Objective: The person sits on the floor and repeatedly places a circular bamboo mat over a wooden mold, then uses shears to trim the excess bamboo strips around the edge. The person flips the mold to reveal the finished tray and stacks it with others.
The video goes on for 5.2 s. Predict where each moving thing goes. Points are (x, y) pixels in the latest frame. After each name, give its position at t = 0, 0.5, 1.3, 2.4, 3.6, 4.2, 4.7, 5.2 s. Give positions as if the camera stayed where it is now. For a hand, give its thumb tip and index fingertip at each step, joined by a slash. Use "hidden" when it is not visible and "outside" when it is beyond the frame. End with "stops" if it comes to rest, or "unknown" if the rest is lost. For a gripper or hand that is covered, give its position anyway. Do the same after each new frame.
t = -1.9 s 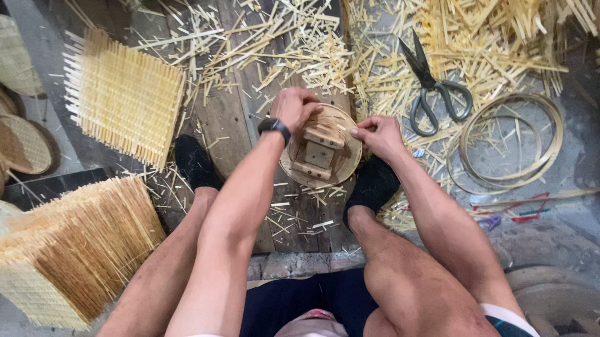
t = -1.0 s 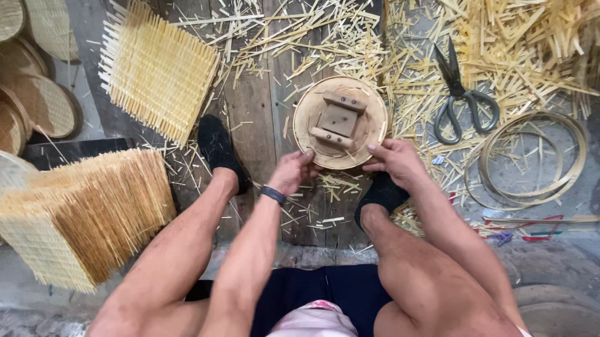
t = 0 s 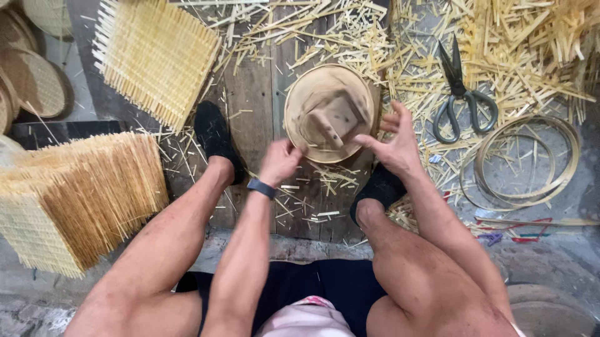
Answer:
round wooden mold with block handle: (330, 114) (364, 93) (371, 86) (460, 107) (454, 103) stops
round woven bamboo tray: (329, 113) (359, 79) (364, 76) (334, 108) (338, 126) (336, 121) (330, 106) outside
left hand: (306, 145)/(302, 148) (334, 90)/(335, 76) (343, 64)/(344, 70) (307, 137)/(310, 144) (312, 90)/(314, 93) (307, 83)/(307, 81) (325, 163)/(336, 144) outside
right hand: (358, 139)/(395, 106) (361, 105)/(364, 91) (372, 100)/(371, 83) (414, 116)/(427, 106) (382, 123)/(386, 120) (380, 125)/(382, 119) (384, 137)/(385, 131) (408, 180)/(408, 177)

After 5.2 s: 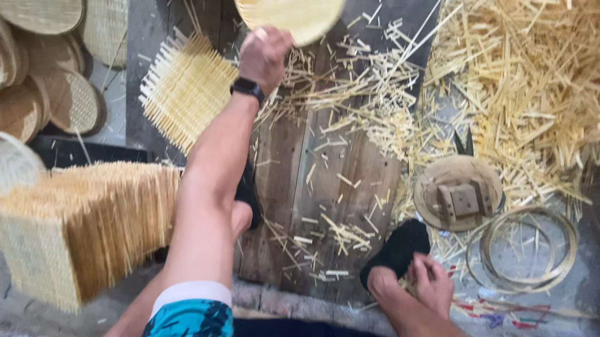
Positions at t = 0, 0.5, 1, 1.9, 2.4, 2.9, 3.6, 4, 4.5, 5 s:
round wooden mold with block handle: (457, 193) (457, 193) (461, 197) (342, 174) (342, 174) (342, 174) hidden hidden hidden hidden
round woven bamboo tray: (289, 9) outside outside stops
woven bamboo mat: (190, 92) (190, 92) (190, 92) (190, 92) (189, 83) (232, 63) (351, 164) (348, 160) (360, 164) (360, 164)
thin bamboo hoop: (529, 247) (529, 247) (529, 247) (529, 247) (529, 247) (529, 247) (529, 247) (529, 247) (551, 260) outside
left hand: (277, 45)/(294, 40) (273, 19)/(282, 13) (325, 147)/(328, 143) (236, 122)/(227, 107) (211, 120)/(207, 111) (215, 128)/(216, 118) (304, 166)/(298, 156) (303, 166)/(299, 154) (274, 154)/(257, 141) (454, 299)/(472, 282)
right hand: (417, 263)/(416, 258) (419, 279)/(419, 274) (434, 207)/(494, 190) (392, 201)/(386, 200) (391, 211)/(386, 207) (403, 198)/(392, 195) (389, 186)/(394, 180) (395, 187)/(409, 176) (507, 274)/(511, 272) outside

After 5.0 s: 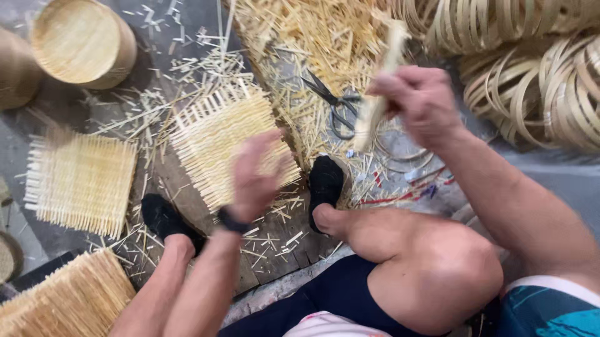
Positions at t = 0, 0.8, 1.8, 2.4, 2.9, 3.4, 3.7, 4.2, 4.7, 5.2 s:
woven bamboo mat: (232, 145) (232, 145) (232, 145) (232, 145) (232, 145) (232, 145) (232, 145) (239, 145) (235, 148) (239, 162)
thin bamboo hoop: (380, 89) (229, 157) (214, 148) (229, 153) (231, 151) (235, 153) (236, 159) (237, 147) (234, 151) (234, 161)
left hand: (286, 157)/(278, 136) (152, 161)/(163, 177) (149, 162)/(162, 162) (198, 175)/(190, 173) (200, 174)/(193, 173) (201, 174)/(197, 175) (192, 159)/(186, 160) (207, 122)/(208, 124) (204, 122)/(203, 123) (204, 125)/(209, 133)
right hand: (383, 80)/(375, 92) (236, 93)/(255, 117) (255, 127)/(255, 121) (260, 133)/(261, 125) (262, 132)/(264, 125) (268, 135)/(270, 128) (260, 137)/(268, 128) (236, 201)/(222, 179) (233, 189)/(221, 178) (219, 122)/(226, 131)

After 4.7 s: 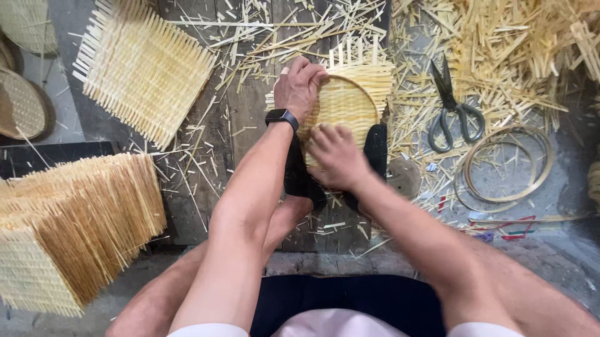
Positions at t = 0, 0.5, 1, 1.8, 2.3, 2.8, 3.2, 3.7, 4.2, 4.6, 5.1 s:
round wooden mold with block handle: hidden hidden hidden hidden (346, 162) (332, 154) (343, 145) (344, 135) (342, 130) (341, 134) (344, 136)
large black shears: (451, 109) (451, 109) (451, 109) (451, 109) (451, 109) (451, 109) (451, 109) (443, 125) (406, 148) (401, 134) (392, 121)
woven bamboo mat: (337, 114) (329, 129) (323, 133) (334, 125) (341, 156) (329, 151) (340, 143) (340, 134) (336, 129) (336, 132) (339, 135)
thin bamboo hoop: (337, 120) (329, 127) (323, 133) (334, 131) (345, 164) (332, 155) (343, 145) (344, 135) (342, 130) (341, 134) (344, 136)
left hand: (326, 72)/(321, 71) (320, 72)/(317, 81) (292, 111)/(283, 105) (313, 108)/(307, 101) (329, 198)/(334, 198) (277, 169)/(281, 164) (258, 133)/(257, 126) (350, 161)/(331, 117) (365, 141)/(339, 114) (370, 141)/(341, 116) (367, 153)/(355, 122)
right hand: (316, 160)/(310, 142) (336, 76)/(336, 88) (300, 89)/(312, 90) (423, 63)/(424, 79) (412, 166)/(416, 144) (304, 169)/(336, 122) (329, 168)/(342, 112) (432, 151)/(452, 138) (397, 164)/(413, 148) (401, 139)/(416, 133) (396, 131)/(417, 124)

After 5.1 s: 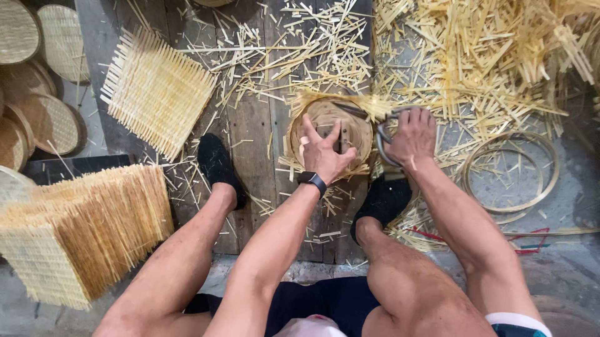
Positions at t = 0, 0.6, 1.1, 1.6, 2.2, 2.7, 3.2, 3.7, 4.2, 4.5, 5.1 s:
round wooden mold with block handle: (329, 135) (327, 140) (327, 142) (326, 144) (325, 146) (319, 146) (324, 147) stops
large black shears: (377, 118) (380, 125) (375, 125) (382, 129) (377, 127) (381, 127) (382, 128) (381, 129) (382, 127) (379, 126) (383, 129)
woven bamboo mat: (329, 135) (326, 140) (326, 142) (325, 144) (324, 146) (319, 146) (323, 147) stops
thin bamboo hoop: (329, 135) (327, 140) (327, 142) (326, 144) (325, 146) (319, 146) (324, 147) stops
left hand: (352, 151)/(339, 121) (340, 166)/(341, 133) (340, 168)/(343, 138) (338, 168)/(334, 126) (334, 168)/(321, 122) (332, 169)/(322, 122) (331, 166)/(312, 119) (346, 160)/(319, 124) (342, 165)/(340, 133) (334, 167)/(343, 133) (330, 173)/(328, 123)
right hand: (387, 129)/(407, 121) (397, 128)/(413, 121) (384, 141)/(411, 121) (395, 134)/(413, 132) (389, 136)/(408, 131) (395, 134)/(409, 130) (399, 129)/(415, 129) (395, 135)/(410, 130) (389, 138)/(412, 132) (394, 135)/(410, 132) (402, 138)/(413, 128)

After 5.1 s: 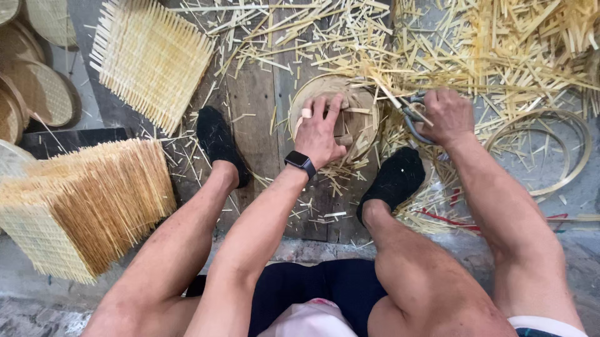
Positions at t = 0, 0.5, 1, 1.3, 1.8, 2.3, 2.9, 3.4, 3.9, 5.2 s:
round wooden mold with block handle: (335, 119) (335, 120) (337, 119) (342, 123) (342, 131) (346, 132) (343, 134) (342, 111) (381, 111) (421, 123)
large black shears: (399, 102) (397, 99) (413, 83) (480, 74) (468, 82) stops
woven bamboo mat: (335, 119) (335, 120) (337, 119) (342, 123) (342, 131) (346, 131) (343, 134) (342, 110) (372, 100) (319, 100)
thin bamboo hoop: (335, 119) (335, 120) (337, 119) (342, 123) (342, 131) (346, 131) (343, 134) (342, 110) (372, 100) (319, 100)
left hand: (340, 150)/(339, 94) (332, 152)/(354, 110) (335, 149)/(356, 108) (334, 108)/(317, 86) (341, 93)/(339, 89) (308, 116)/(302, 121) (304, 126)/(303, 125) (318, 141)/(324, 147) (333, 142)/(323, 130) (272, 105)/(281, 104)
right hand: (421, 112)/(433, 101) (412, 106)/(430, 91) (420, 97)/(433, 102) (467, 98)/(509, 81) (376, 116)/(382, 113) (387, 139)/(393, 140) (386, 131)/(387, 131) (370, 139)/(370, 141) (372, 132)/(387, 111) (448, 148)/(424, 124)

